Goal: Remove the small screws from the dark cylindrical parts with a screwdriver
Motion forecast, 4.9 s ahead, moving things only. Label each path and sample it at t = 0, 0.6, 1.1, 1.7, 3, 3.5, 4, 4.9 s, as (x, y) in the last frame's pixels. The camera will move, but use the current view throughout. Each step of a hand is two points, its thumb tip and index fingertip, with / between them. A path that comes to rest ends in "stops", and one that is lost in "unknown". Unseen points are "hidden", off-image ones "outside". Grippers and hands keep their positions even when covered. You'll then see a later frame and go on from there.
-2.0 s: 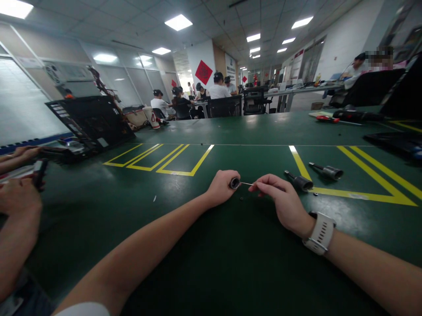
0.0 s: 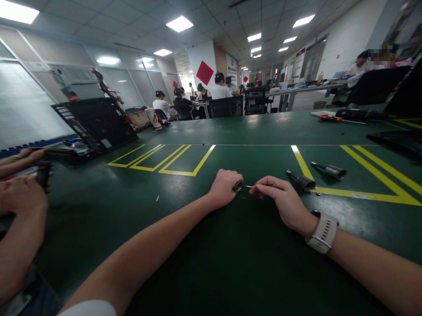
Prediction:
purple-handled screwdriver: (257, 188) (258, 186) (263, 187) (269, 188) (271, 187) (272, 182) (259, 193) (260, 194)
dark cylindrical metal part: (237, 185) (238, 186) (239, 185) (239, 183) (239, 188) (233, 178) (236, 181) (236, 183)
left hand: (236, 186)/(239, 187) (237, 188)/(241, 187) (238, 187)/(241, 183) (246, 189)/(242, 183) (244, 196)/(243, 189) (243, 182)/(236, 176) (240, 187)/(240, 181) (237, 184)/(239, 185)
right hand: (256, 185)/(255, 188) (260, 181)/(259, 186) (265, 181)/(265, 186) (265, 184)/(264, 188) (266, 180)/(266, 187) (267, 179)/(265, 181) (252, 193)/(248, 194) (251, 197)/(250, 195)

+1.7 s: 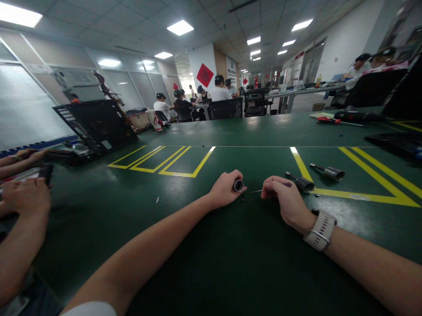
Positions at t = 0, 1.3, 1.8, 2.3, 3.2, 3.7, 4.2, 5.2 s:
purple-handled screwdriver: (268, 189) (270, 188) (271, 183) (258, 194) (259, 195) (256, 185) (260, 194) (255, 188)
left hand: (246, 190)/(241, 184) (244, 197)/(242, 190) (242, 183)/(235, 177) (240, 188)/(240, 182) (236, 185)/(238, 186) (239, 186)/(238, 188) (237, 188)/(239, 189) (236, 188)/(239, 191)
right hand: (264, 185)/(263, 190) (265, 181)/(265, 188) (266, 180)/(264, 182) (251, 194)/(248, 195) (250, 198)/(249, 196) (259, 183)/(256, 187) (251, 196)/(251, 196) (257, 186)/(257, 189)

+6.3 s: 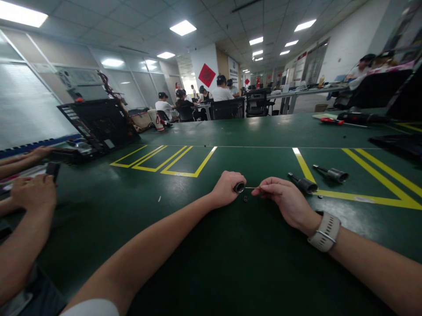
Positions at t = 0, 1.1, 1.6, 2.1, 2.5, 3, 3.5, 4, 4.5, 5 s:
purple-handled screwdriver: (258, 188) (245, 197) outside outside (347, 284) (343, 314) outside outside outside outside
dark cylindrical metal part: (239, 187) (226, 186) (208, 207) (218, 223) (245, 218) (253, 247) (257, 253) (265, 275) (265, 282) (265, 281)
left hand: (240, 188)/(242, 189) (229, 188)/(233, 182) (220, 214)/(218, 198) (228, 241)/(227, 211) (248, 231)/(246, 206) (264, 273)/(259, 231) (266, 279)/(264, 238) (277, 296)/(277, 259) (274, 292)/(279, 272) (273, 289)/(278, 268)
right hand: (261, 186)/(260, 188) (243, 204)/(237, 200) outside outside (325, 253)/(328, 284) (307, 295)/outside outside outside outside outside

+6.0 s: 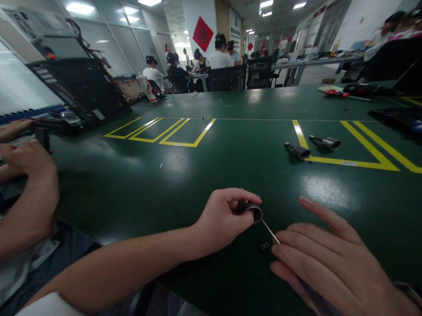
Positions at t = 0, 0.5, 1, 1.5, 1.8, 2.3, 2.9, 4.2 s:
purple-handled screwdriver: (290, 263) (329, 235) (317, 252) (299, 263) (289, 257) (282, 254) (283, 258) (307, 267)
dark cylindrical metal part: (253, 211) (251, 202) (251, 202) (252, 200) (256, 206) (255, 208) (254, 209) (258, 206)
left hand: (259, 215)/(264, 205) (256, 211)/(261, 193) (256, 212)/(256, 191) (257, 211)/(261, 189) (262, 218)/(266, 195) (261, 213)/(265, 198) (258, 212)/(266, 202) (261, 214)/(264, 194)
right hand: (281, 254)/(274, 265) (304, 227)/(313, 258) (287, 245)/(296, 264) (299, 273)/(291, 281) (285, 260)/(277, 263) (279, 260)/(269, 263) (285, 261)/(277, 272) (298, 260)/(293, 270)

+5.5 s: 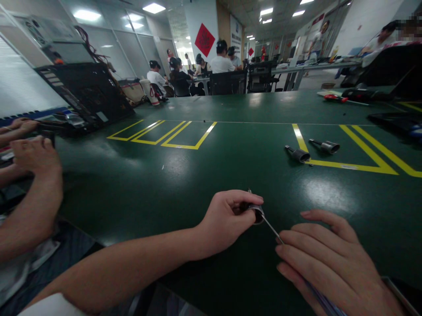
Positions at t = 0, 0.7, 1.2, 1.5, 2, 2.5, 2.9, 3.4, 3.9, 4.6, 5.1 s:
purple-handled screwdriver: (297, 265) (305, 213) (316, 149) (305, 152) (262, 181) (248, 195) (266, 183) (284, 182) (280, 185) (270, 221) (267, 224)
dark cylindrical metal part: (255, 212) (235, 155) (240, 149) (241, 151) (269, 133) (288, 154) (286, 158) stops
dark cylindrical metal part: (299, 155) (299, 155) (299, 155) (290, 150) (251, 178) (237, 192) (243, 197) (238, 198) (231, 183) (233, 184) (232, 187)
left hand: (258, 213)/(267, 205) (243, 162)/(242, 150) (247, 153)/(245, 145) (246, 151)/(247, 146) (276, 133)/(274, 130) (299, 161)/(296, 149) (251, 158)/(243, 163) (241, 212)/(248, 195) (238, 193)/(241, 176) (236, 190)/(240, 175) (236, 189)/(239, 179)
right hand: (285, 253)/(280, 263) (293, 211)/(274, 201) (303, 147)/(304, 148) (291, 152)/(294, 150) (254, 189)/(253, 184) (243, 207)/(239, 200) (252, 189)/(247, 181) (273, 166)/(269, 188) (261, 175)/(266, 199) (257, 213)/(252, 224) (255, 216)/(250, 230)

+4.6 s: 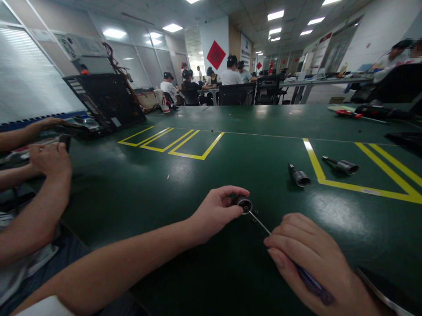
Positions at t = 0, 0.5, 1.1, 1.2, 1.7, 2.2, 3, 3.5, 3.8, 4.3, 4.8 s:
purple-handled screwdriver: (290, 261) (287, 264) (282, 267) (282, 267) (279, 263) (279, 264) (296, 226) (279, 260) (293, 269) (285, 267) (277, 266)
left hand: (246, 212)/(252, 195) (247, 211)/(249, 199) (248, 212)/(252, 199) (248, 213)/(252, 200) (248, 213)/(252, 201) (247, 213)/(253, 201) (247, 208)/(244, 194) (247, 207)/(247, 195) (248, 205)/(249, 194) (252, 213)/(256, 203) (250, 213)/(257, 202)
right hand: (273, 248)/(267, 261) (272, 251)/(265, 267) (269, 252)/(262, 268) (267, 251)/(261, 267) (266, 251)/(265, 268) (267, 253)/(263, 270) (277, 208)/(280, 236) (265, 250)/(271, 268) (278, 258)/(271, 272) (270, 254)/(262, 266) (264, 259)/(265, 274)

